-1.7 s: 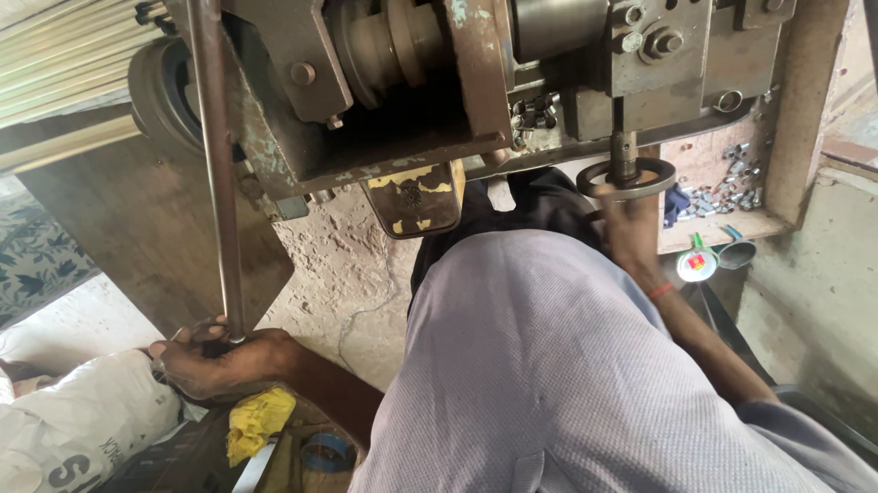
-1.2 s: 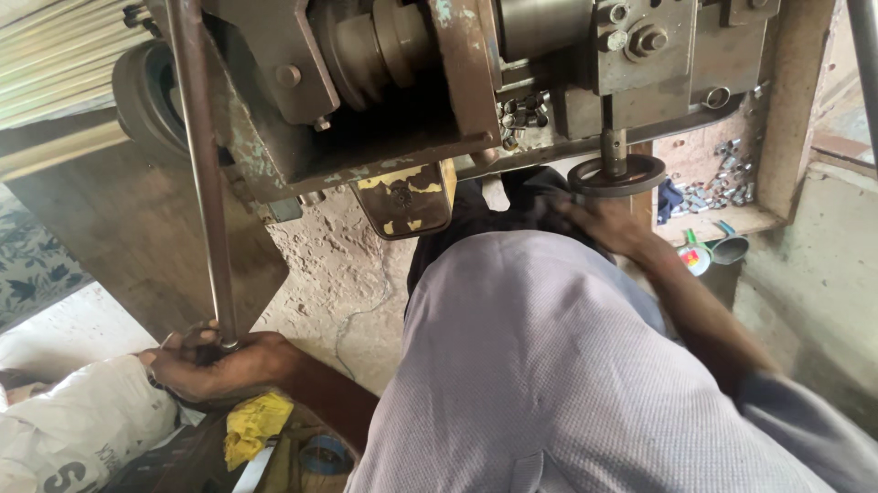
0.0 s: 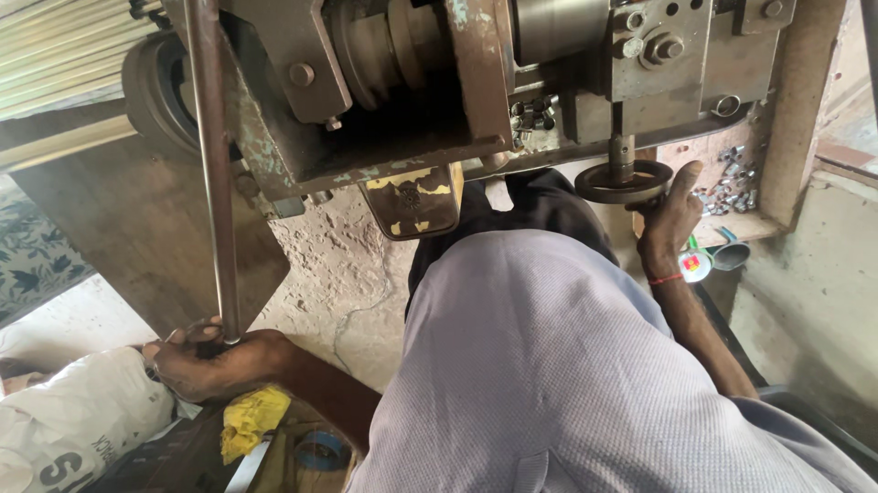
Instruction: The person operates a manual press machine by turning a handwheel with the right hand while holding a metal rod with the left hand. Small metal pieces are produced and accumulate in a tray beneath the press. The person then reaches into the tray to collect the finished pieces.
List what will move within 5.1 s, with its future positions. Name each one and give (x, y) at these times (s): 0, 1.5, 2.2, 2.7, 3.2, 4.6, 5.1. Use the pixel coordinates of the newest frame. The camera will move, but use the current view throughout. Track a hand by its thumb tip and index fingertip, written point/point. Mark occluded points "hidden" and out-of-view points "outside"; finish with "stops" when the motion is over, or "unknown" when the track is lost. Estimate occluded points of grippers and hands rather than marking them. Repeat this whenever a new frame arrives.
left hand: (170, 351)/(189, 330) (178, 343)/(175, 336) (161, 359)/(189, 330) (163, 359)/(190, 332) (151, 369)/(188, 339) (157, 367)/(173, 333) (182, 351)/(151, 342)
right hand: (701, 167)/(644, 184) (580, 204)/(562, 193) (685, 171)/(640, 173) (712, 165)/(663, 204) (624, 184)/(617, 186) (696, 168)/(641, 171) (706, 162)/(649, 195)

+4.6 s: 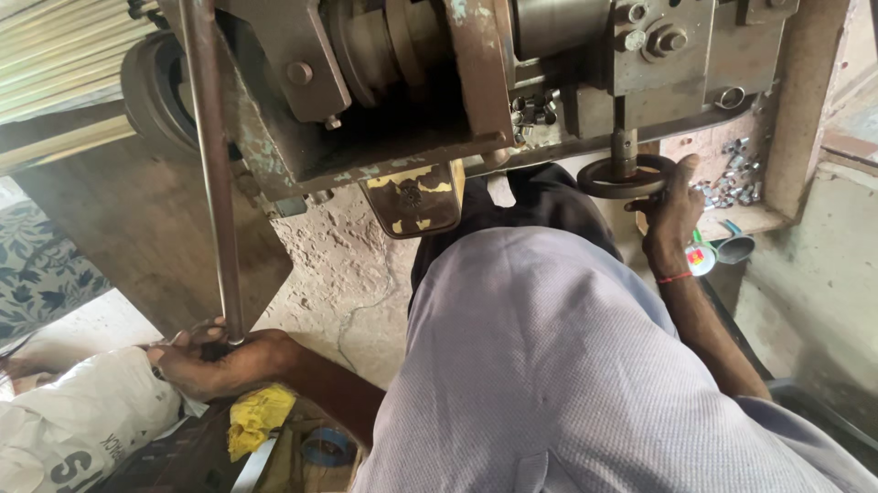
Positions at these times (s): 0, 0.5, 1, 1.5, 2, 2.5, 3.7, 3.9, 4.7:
left hand: (158, 367)/(174, 333) (182, 350)/(151, 342) (166, 353)/(195, 332) (204, 351)/(164, 352) (161, 378)/(191, 335) (158, 367)/(189, 332) (216, 351)/(171, 363) (163, 373)/(199, 337) (149, 356)/(192, 331)
right hand: (698, 162)/(642, 165) (708, 155)/(651, 189) (656, 185)/(647, 186) (618, 182)/(604, 177) (592, 189)/(595, 181) (711, 161)/(652, 191) (623, 187)/(605, 175) (583, 188)/(584, 181) (704, 160)/(646, 167)

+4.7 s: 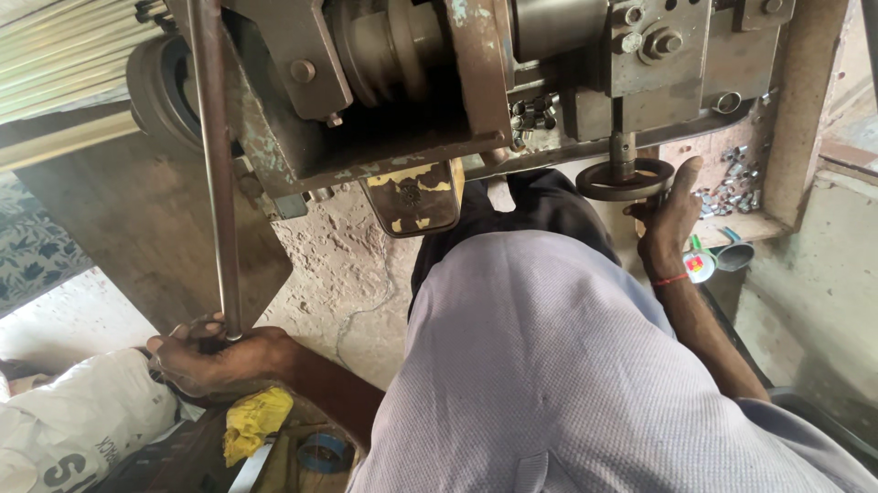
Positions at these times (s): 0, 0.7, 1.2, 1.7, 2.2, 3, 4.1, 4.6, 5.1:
left hand: (147, 350)/(191, 327) (155, 352)/(196, 328) (170, 365)/(151, 339) (179, 347)/(173, 328) (193, 344)/(153, 340) (197, 326)/(145, 336) (209, 320)/(153, 338) (182, 354)/(187, 327) (174, 351)/(177, 326)
right hand: (700, 163)/(643, 170) (615, 187)/(610, 199) (583, 209)/(586, 211) (614, 207)/(604, 205) (672, 170)/(630, 182) (637, 179)/(610, 199) (634, 197)/(624, 184) (697, 163)/(642, 169) (708, 160)/(659, 197)

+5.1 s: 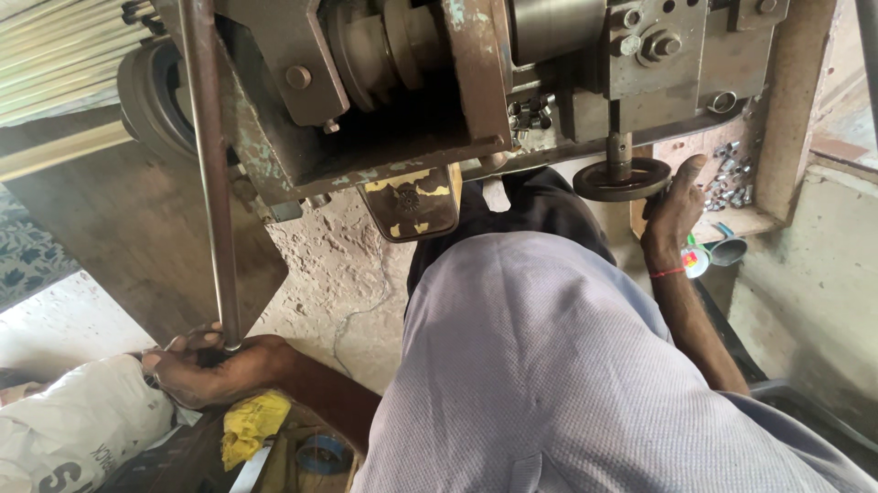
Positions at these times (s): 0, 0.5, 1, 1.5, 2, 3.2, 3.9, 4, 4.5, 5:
left hand: (170, 362)/(172, 336) (188, 353)/(148, 350) (170, 360)/(158, 340) (190, 350)/(156, 341) (161, 369)/(182, 333) (217, 343)/(173, 367) (166, 361)/(188, 338) (170, 359)/(190, 336) (160, 372)/(200, 339) (162, 364)/(197, 338)
right hand: (703, 160)/(655, 197) (649, 194)/(639, 191) (597, 193)/(593, 181) (585, 200)/(586, 198) (703, 162)/(647, 192) (628, 190)/(618, 175) (605, 195)/(597, 195) (662, 172)/(624, 181) (704, 156)/(643, 181) (633, 181)/(626, 175)

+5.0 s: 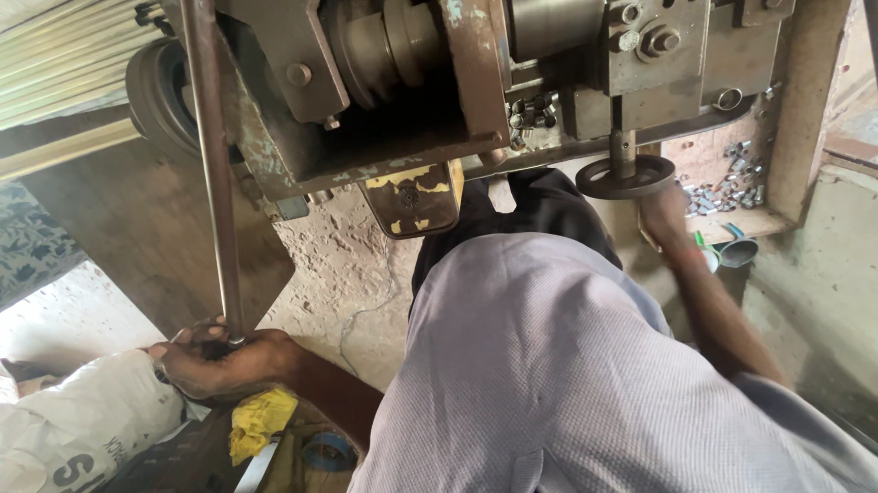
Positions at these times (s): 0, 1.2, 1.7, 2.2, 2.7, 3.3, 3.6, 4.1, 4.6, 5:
left hand: (167, 355)/(201, 331) (172, 357)/(192, 325) (168, 361)/(186, 327) (178, 346)/(168, 328) (196, 363)/(168, 353) (189, 334)/(165, 335) (183, 332)/(186, 329) (178, 351)/(189, 329) (182, 338)/(161, 335) (211, 337)/(171, 357)
right hand: (636, 179)/(630, 173) (643, 180)/(615, 200) (710, 156)/(653, 193) (594, 177)/(595, 175) (619, 184)/(602, 179) (582, 198)/(588, 182) (694, 166)/(643, 172) (709, 159)/(654, 196) (593, 179)/(592, 179) (587, 193)/(589, 189)

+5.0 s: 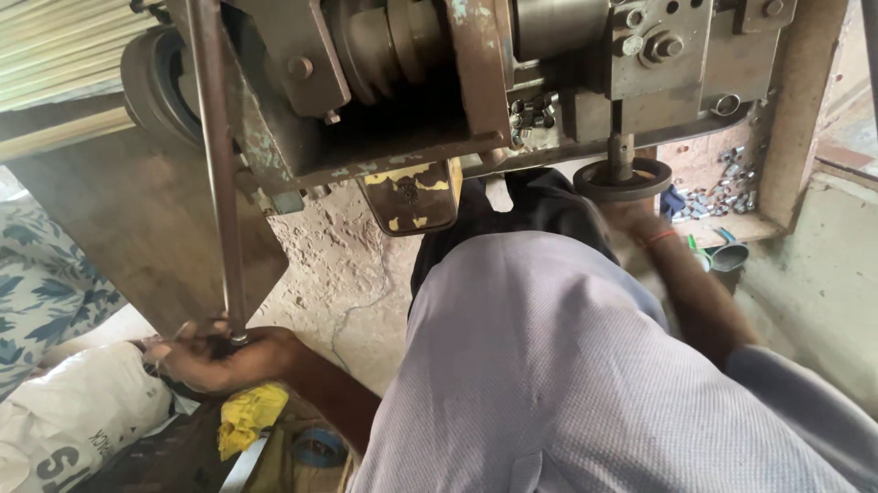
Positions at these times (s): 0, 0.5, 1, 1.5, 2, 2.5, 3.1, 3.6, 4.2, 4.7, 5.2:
left hand: (206, 331)/(165, 350) (190, 333)/(150, 333) (164, 344)/(176, 321) (168, 346)/(187, 324) (177, 336)/(167, 319) (179, 325)/(167, 327) (194, 323)/(166, 333) (191, 341)/(174, 328) (176, 333)/(178, 320) (218, 327)/(175, 351) (200, 319)/(159, 339)
right hand: (587, 193)/(588, 188) (639, 194)/(628, 184) (695, 165)/(643, 170) (712, 157)/(661, 199) (649, 185)/(640, 184) (618, 184)/(605, 178) (601, 197)/(592, 206) (703, 160)/(647, 184) (611, 181)/(607, 187) (627, 187)/(618, 174) (614, 180)/(621, 169)

